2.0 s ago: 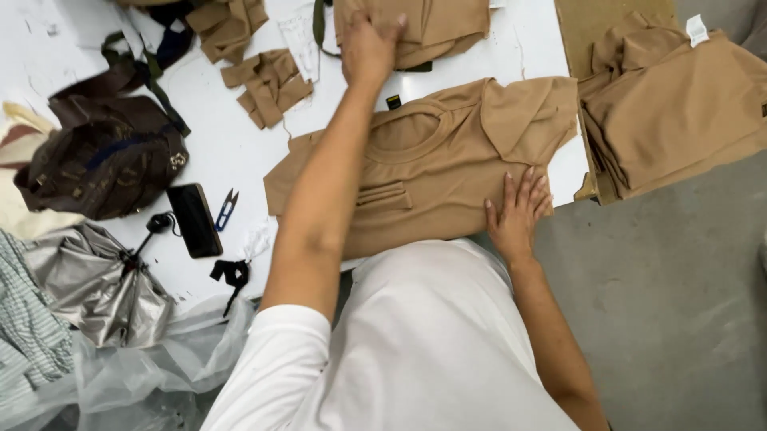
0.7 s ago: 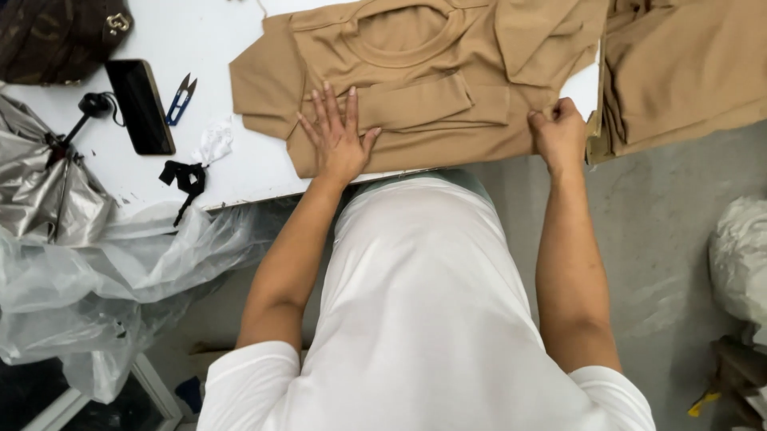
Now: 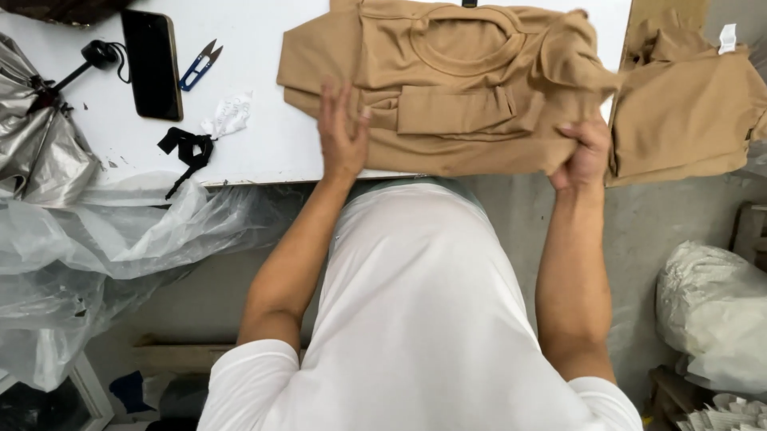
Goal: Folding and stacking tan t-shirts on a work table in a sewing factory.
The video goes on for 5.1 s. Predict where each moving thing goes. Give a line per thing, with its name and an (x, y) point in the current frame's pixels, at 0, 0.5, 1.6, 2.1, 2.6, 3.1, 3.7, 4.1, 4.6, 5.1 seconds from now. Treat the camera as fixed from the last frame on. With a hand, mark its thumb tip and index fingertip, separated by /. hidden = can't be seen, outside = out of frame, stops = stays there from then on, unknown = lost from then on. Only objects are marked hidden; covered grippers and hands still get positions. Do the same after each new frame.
tan t-shirt: (455, 93) (381, 87) (747, 135) (701, 119) stops
tan t-shirt: outside outside outside outside outside outside outside (458, 96) (466, 72) (462, 74)
left hand: (366, 113)/(348, 86) (305, 118)/(280, 108) outside (574, 60)/(579, 39) (479, 60)/(468, 32) (472, 52)/(460, 20) (442, 79)/(429, 54) (398, 184)/(383, 171) (501, 79)/(488, 72) (368, 133)/(360, 126)
right hand: (556, 128)/(565, 88) (419, 105)/(462, 76) outside (697, 167)/(720, 182) outside outside (512, 91)/(494, 88) (522, 107)/(542, 65) (570, 48)/(574, 48) (559, 56)/(575, 41)

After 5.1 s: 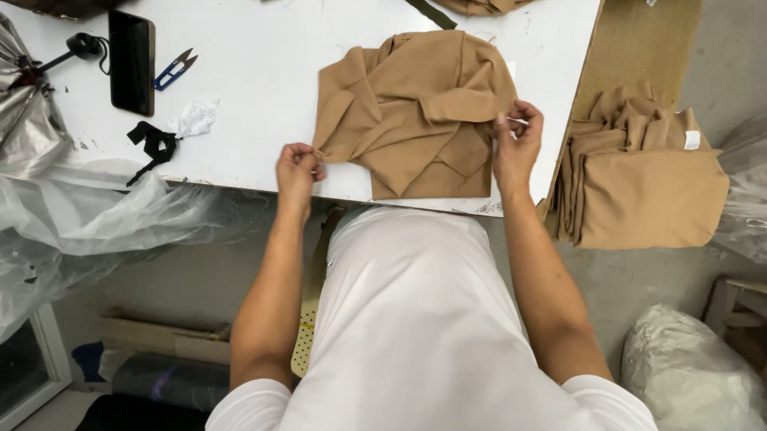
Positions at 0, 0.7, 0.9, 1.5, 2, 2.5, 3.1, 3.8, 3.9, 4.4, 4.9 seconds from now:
tan t-shirt: (413, 117) (357, 122) (359, 130) (364, 128) (378, 129) (368, 124) (386, 126) (414, 129) (416, 129) (404, 125) (404, 125)
long tan fabric strip: hidden (386, 148) (386, 148) (386, 148) (467, 135) (477, 125) (383, 150) (419, 134) (419, 135) (413, 135) (361, 166)
left hand: (320, 156)/(314, 148) (248, 182)/(246, 184) (253, 181)/(249, 187) (258, 145)/(239, 135) (237, 124)/(212, 115) (494, 151)/(484, 110) (369, 140)/(358, 123) (360, 122)/(347, 103) (364, 136)/(350, 117) (402, 157)/(386, 129) (299, 162)/(285, 140)
right hand: (506, 116)/(521, 104) (458, 148)/(470, 136) (453, 152)/(471, 138) (471, 173)/(468, 136) (530, 134)/(541, 125) (527, 125)/(530, 119) (529, 124)/(538, 130) (561, 116)/(568, 120) (561, 114)/(567, 122) (456, 129)/(476, 130) (413, 175)/(435, 159)

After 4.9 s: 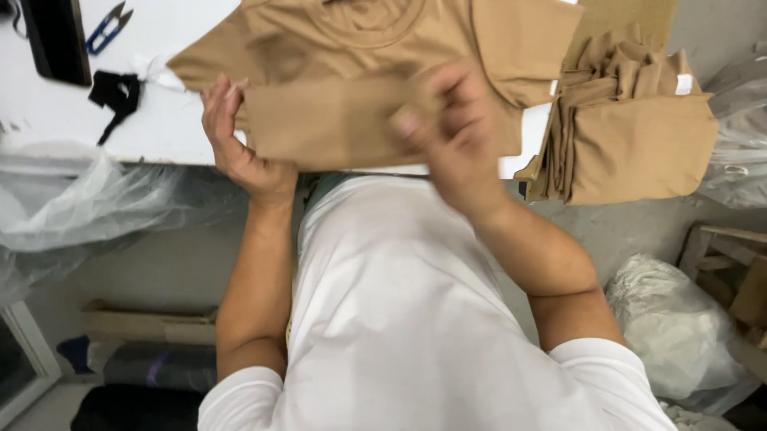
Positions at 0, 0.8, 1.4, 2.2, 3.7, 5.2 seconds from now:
tan t-shirt: (378, 66) (350, 89) (344, 89) (315, 85) (362, 87) (240, 86)
left hand: (263, 122)/(242, 96) (187, 77)/(175, 80) (251, 92)/(241, 71) (78, 49)/(35, 33) (314, 115)/(301, 72) (180, 83)/(180, 82)
right hand: (398, 125)/(424, 103) (424, 116)/(440, 98) (283, 104)/(281, 97) (273, 100)/(279, 89) (347, 110)/(331, 92) (285, 122)/(277, 99)

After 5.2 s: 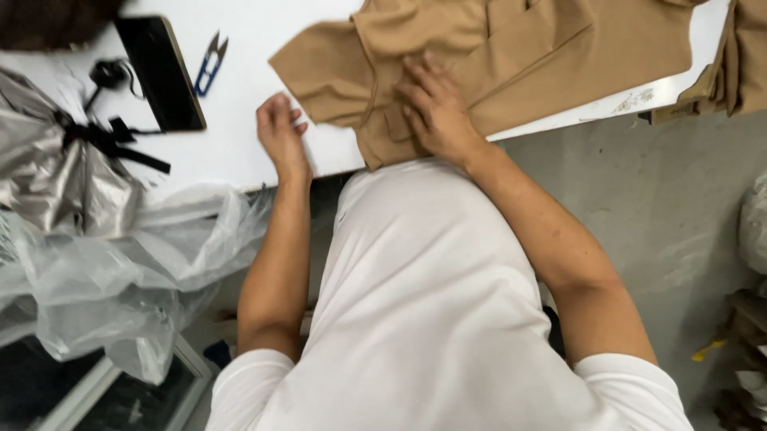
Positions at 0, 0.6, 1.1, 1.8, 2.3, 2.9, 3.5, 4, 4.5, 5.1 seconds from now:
tan t-shirt: (491, 66) (491, 66) (478, 38) (473, 45) (473, 45) (473, 45) (473, 45) (454, 53) (448, 63) (453, 59)
small tan fabric strip: hidden hidden hidden hidden hidden outside (495, 70) (518, 72) (519, 79) (543, 81)
left hand: (286, 101)/(284, 99) (369, 86)/(345, 52) (329, 1)/outside outside unknown
right hand: (404, 112)/(393, 89) (497, 68)/(522, 30) (537, 59)/(568, 17) (549, 60)/(576, 13) (541, 64)/(569, 16) (549, 70)/(581, 24) (703, 5)/outside (625, 24)/(629, 8) (551, 48)/(557, 47) (569, 39)/(573, 39)

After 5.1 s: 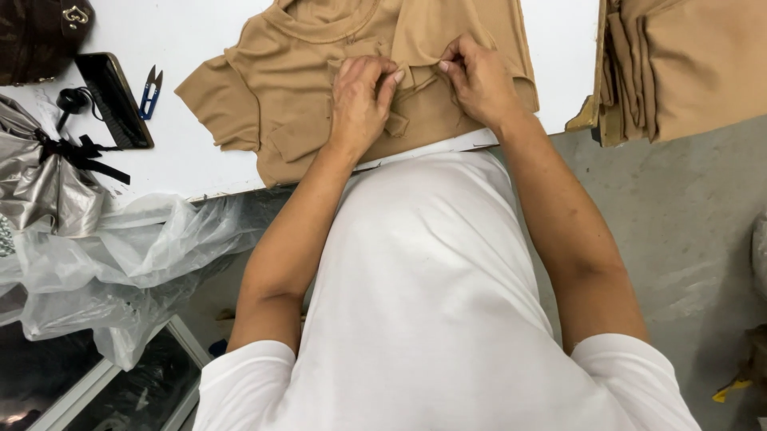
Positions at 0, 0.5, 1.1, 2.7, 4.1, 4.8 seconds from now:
tan t-shirt: (383, 78) (383, 82) (373, 84) (387, 92) (393, 58) (390, 50)
small tan fabric strip: (398, 102) (398, 102) hidden (410, 77) (416, 67) (416, 67)
left hand: (398, 75)/(396, 73) (397, 72)/(399, 67) (436, 70)/(440, 61) (387, 71)/(381, 63) (358, 84)/(333, 66) (416, 77)/(387, 22)
right hand: (442, 64)/(446, 64) (437, 59)/(436, 66) (446, 37)/(453, 61) (621, 14)/outside outside (542, 46)/(558, 49)

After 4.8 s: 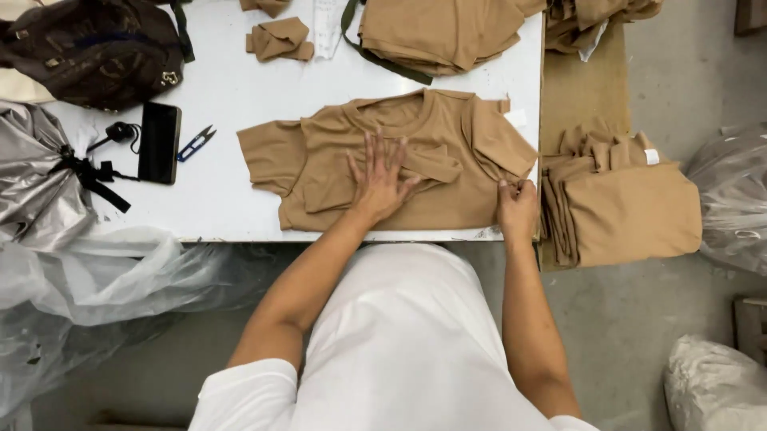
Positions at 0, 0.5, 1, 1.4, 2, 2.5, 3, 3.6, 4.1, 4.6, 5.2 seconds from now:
tan t-shirt: (395, 162) (403, 166) (345, 158) (345, 158) (350, 158) (324, 161) (312, 167) (327, 177) (347, 184) (536, 190) (643, 200)
left hand: (417, 178)/(405, 139) (330, 162)/(316, 146) (178, 140)/(137, 130) (179, 141)/(134, 126) (311, 156)/(318, 168) (297, 171)/(272, 162) (266, 183)/(239, 160) (292, 190)/(266, 160) (305, 184)/(288, 158) (516, 152)/(517, 106) (546, 162)/(562, 135)
right hand: (504, 181)/(513, 186) (489, 178)/(497, 155) (339, 209)/(337, 180) (336, 220)/(338, 192) (315, 204)/(318, 200) (351, 190)/(379, 174) (343, 196)/(379, 174) (351, 174)/(381, 168) (364, 194)/(375, 185) (577, 230)/(596, 208) (672, 213)/(662, 245)

